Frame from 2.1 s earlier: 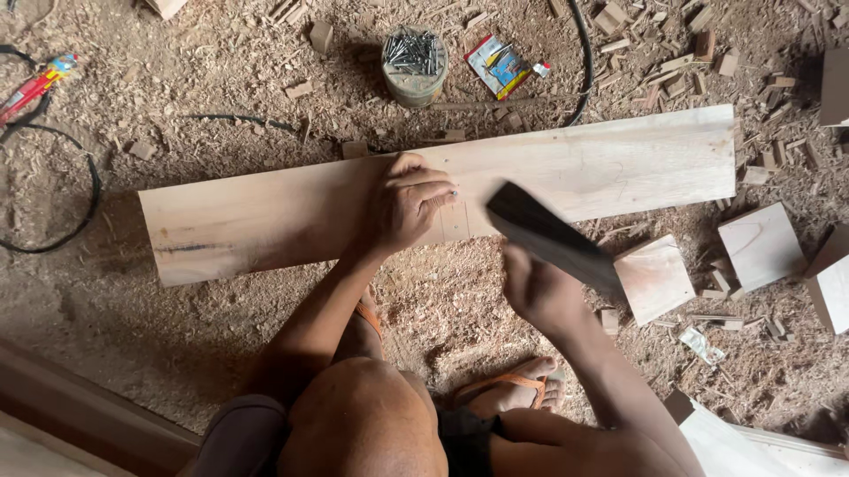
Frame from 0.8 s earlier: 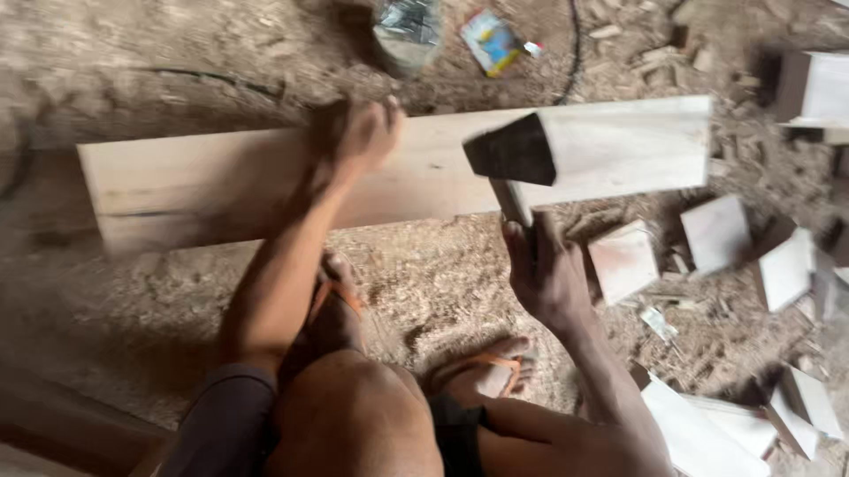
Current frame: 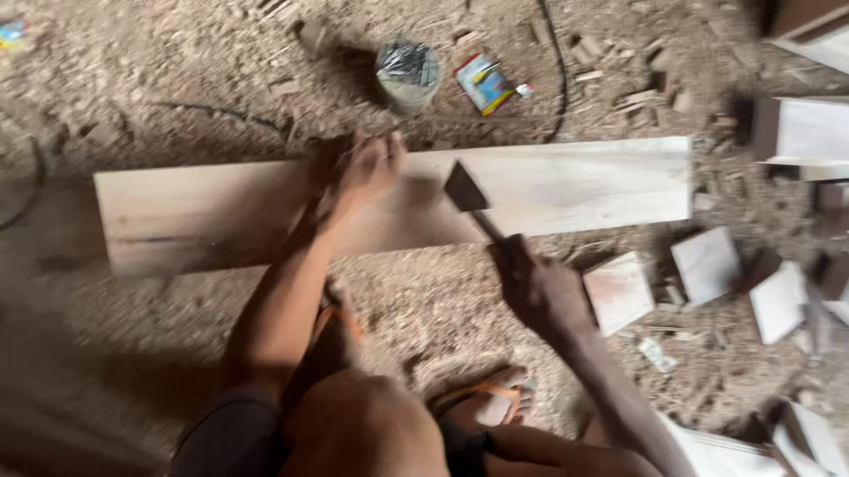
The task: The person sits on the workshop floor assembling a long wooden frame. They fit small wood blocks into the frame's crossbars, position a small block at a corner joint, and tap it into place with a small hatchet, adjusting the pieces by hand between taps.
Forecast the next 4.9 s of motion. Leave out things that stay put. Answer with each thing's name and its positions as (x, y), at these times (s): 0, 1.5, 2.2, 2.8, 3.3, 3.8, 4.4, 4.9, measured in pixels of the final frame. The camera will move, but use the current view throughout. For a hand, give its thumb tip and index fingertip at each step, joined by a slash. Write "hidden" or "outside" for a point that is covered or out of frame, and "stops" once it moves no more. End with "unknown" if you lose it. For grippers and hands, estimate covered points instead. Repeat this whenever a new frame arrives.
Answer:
long wooden frame: (405, 203) (425, 217) (487, 193) (530, 177) (415, 200) (446, 249) (343, 243) (433, 245)
small wooden-handled hatchet: (484, 223) (445, 321) (477, 364) (471, 339) (514, 360) (521, 359) (511, 368) (511, 368)
left hand: (395, 135)/(390, 162) (426, 150)/(399, 157) unknown
right hand: (492, 253)/(506, 252) (449, 338)/(455, 338) (478, 390)/(475, 388) (457, 356)/(460, 354) (486, 343)/(489, 351) (482, 324)/(479, 329) (595, 308)/(598, 316) (560, 269)/(620, 279)

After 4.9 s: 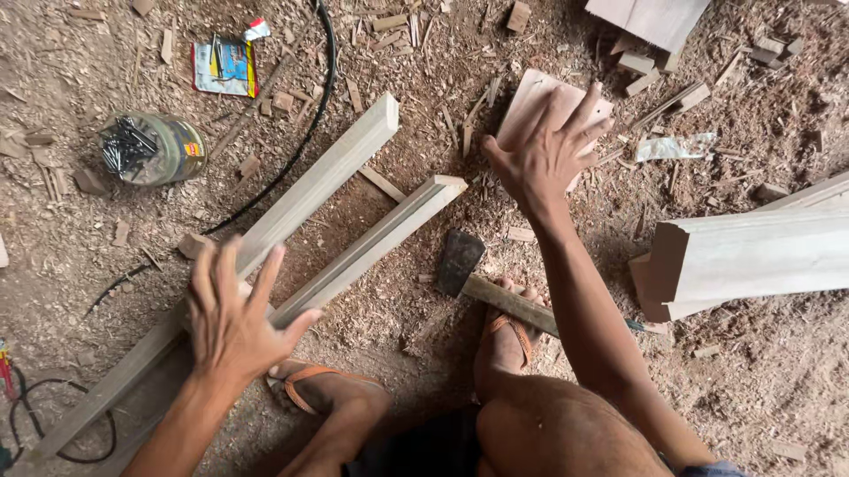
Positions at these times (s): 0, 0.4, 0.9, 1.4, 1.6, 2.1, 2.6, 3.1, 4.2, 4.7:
long wooden frame: (252, 298) (227, 301) (226, 318) (216, 327) (193, 336) (193, 336) (196, 331) (193, 332) (199, 320) (198, 318)
square pinkish wood block: (553, 122) (578, 128) (548, 129) (428, 160) (415, 174) (380, 200) (399, 165) (373, 171) stops
left hand: (315, 319)/(272, 254) (299, 331)/(273, 241) (283, 350)/(251, 269) (293, 339)/(242, 265) (287, 302)/(261, 259) (374, 237)/(353, 145) (401, 213)/(377, 173) (379, 234)/(313, 140) (385, 263)/(332, 137) (385, 266)/(334, 137)
right hand: (485, 143)/(566, 89) (555, 147)/(626, 100) (596, 175)/(567, 120) (449, 216)/(438, 140) (438, 224)/(418, 149) (416, 255)/(387, 195) (423, 217)/(429, 158) (386, 193)/(389, 152) (388, 190)/(393, 149) (392, 189)/(393, 151)

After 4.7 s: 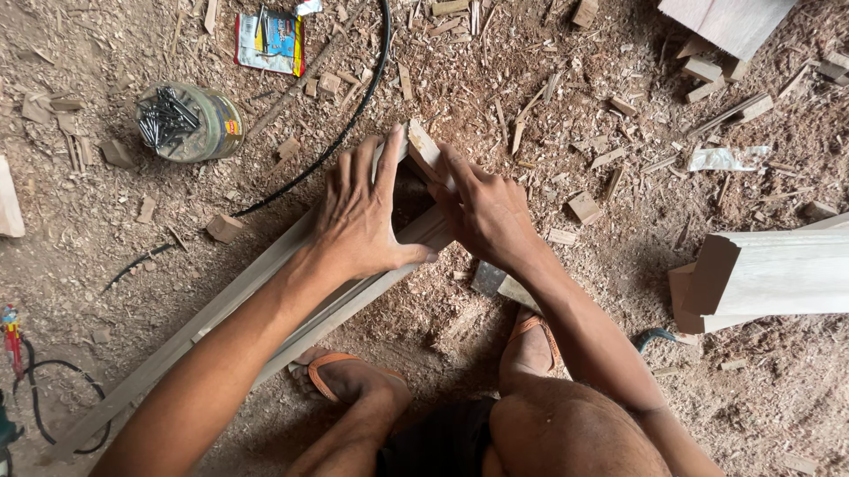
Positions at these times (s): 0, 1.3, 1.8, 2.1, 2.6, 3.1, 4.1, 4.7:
long wooden frame: (232, 305) (272, 329) (237, 318) (240, 323) (254, 317) (292, 322) (279, 291) (311, 257)
square pinkish wood block: (427, 159) (427, 158) (433, 163) (427, 157) (440, 172) (444, 180) (439, 175) (439, 172)
left hand: (426, 262)/(388, 125) (424, 258)/(400, 125) (451, 244)/(461, 176) (447, 237)/(476, 172) (449, 241)/(453, 172) (426, 187)/(438, 183) (423, 193)/(445, 187) (407, 184)/(438, 184)
right hand: (440, 184)/(443, 144) (438, 183)/(440, 141) (444, 182)/(443, 166) (453, 186)/(443, 170) (505, 192)/(493, 175) (472, 245)/(463, 205) (467, 225)/(464, 204) (467, 224)/(463, 198)

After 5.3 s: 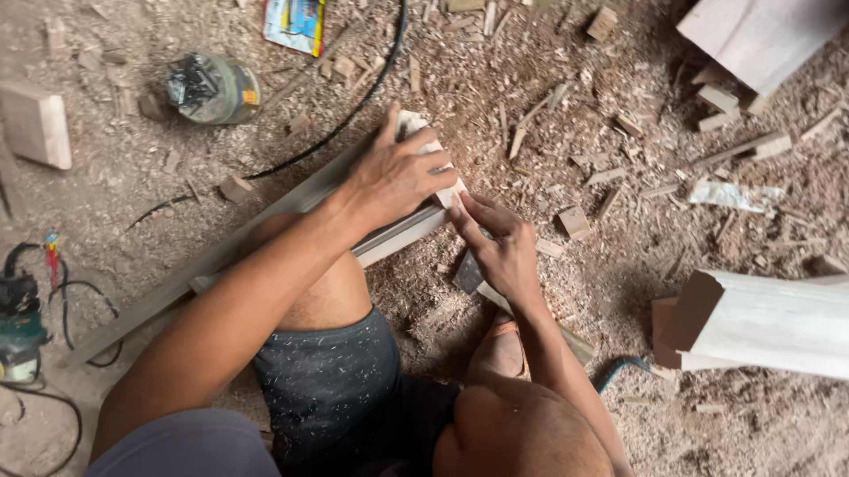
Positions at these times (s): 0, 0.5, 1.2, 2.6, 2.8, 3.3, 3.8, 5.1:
long wooden frame: (265, 252) (242, 253) (242, 253) (318, 198) (324, 189) (320, 192) (310, 201) (298, 209)
small wooden-handled hatchet: (495, 295) (495, 295) (495, 295) (495, 295) (495, 295) (495, 295) (495, 295) (593, 186)
left hand: (429, 177)/(448, 178) (199, 86)/(196, 78) (232, 83)/(221, 80) (470, 195)/(465, 193) (471, 200)/(465, 201) (467, 199)/(461, 196) (460, 206)/(454, 205) (470, 202)/(460, 208)
right hand: (457, 215)/(463, 197) (458, 214)/(464, 197) (459, 215)/(462, 206) (449, 242)/(457, 208) (450, 245)/(453, 213) (454, 248)/(453, 213) (479, 264)/(491, 258) (549, 196)/(553, 202)

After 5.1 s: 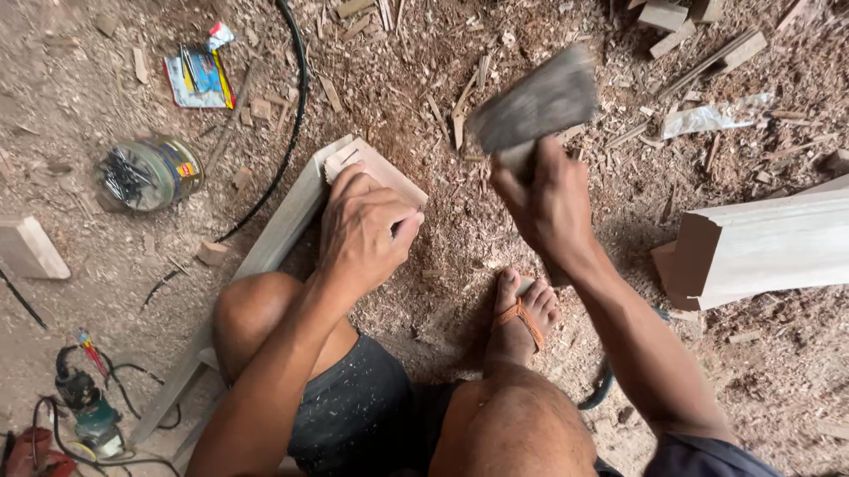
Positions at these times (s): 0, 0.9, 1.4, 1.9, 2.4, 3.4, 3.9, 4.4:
long wooden frame: (259, 265) (262, 258) (330, 278) (332, 272) (334, 277) (332, 276) (326, 256) (318, 240)
small wooden-handled hatchet: (537, 159) (511, 215) (511, 206) stops
square pinkish wood block: (381, 176) (378, 181) (386, 195) (389, 191) (391, 199) (388, 194) (380, 180) (372, 169)
left hand: (415, 213)/(409, 221) (406, 219)/(409, 216) (356, 212)/(387, 190) (383, 187)/(396, 190) (385, 193)/(395, 196) (389, 189)/(397, 194) (380, 179)/(398, 180) (354, 166)/(365, 177)
right hand: (499, 178)/(506, 182) (486, 225)/(498, 222) (406, 225)/(420, 206) (414, 226)/(421, 206) (411, 245)/(417, 208) (410, 235)/(423, 207) (404, 217)/(415, 193) (668, 158)/(698, 142)

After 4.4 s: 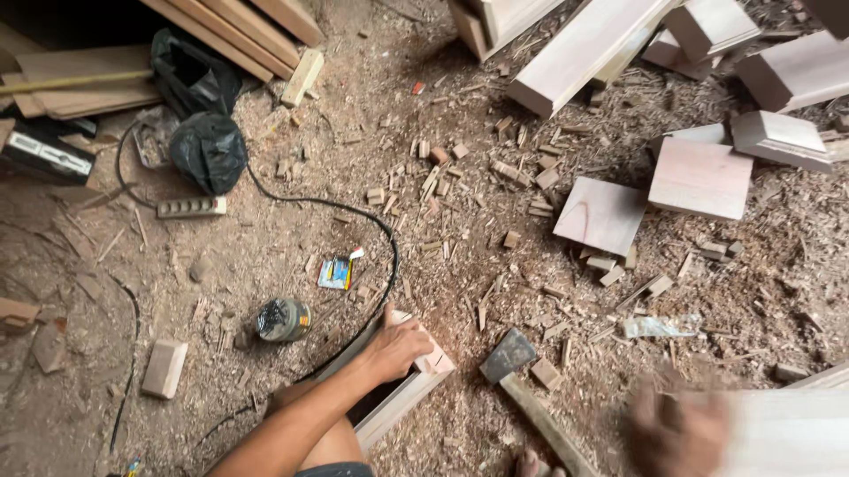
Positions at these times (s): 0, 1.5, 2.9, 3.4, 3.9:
left hand: (413, 349)/(418, 358) (379, 376)/(409, 365) (386, 400)/(410, 365) (383, 386)/(412, 363) (385, 382)/(414, 361)
right hand: (648, 372)/(670, 363) (727, 370)/(761, 371) unknown

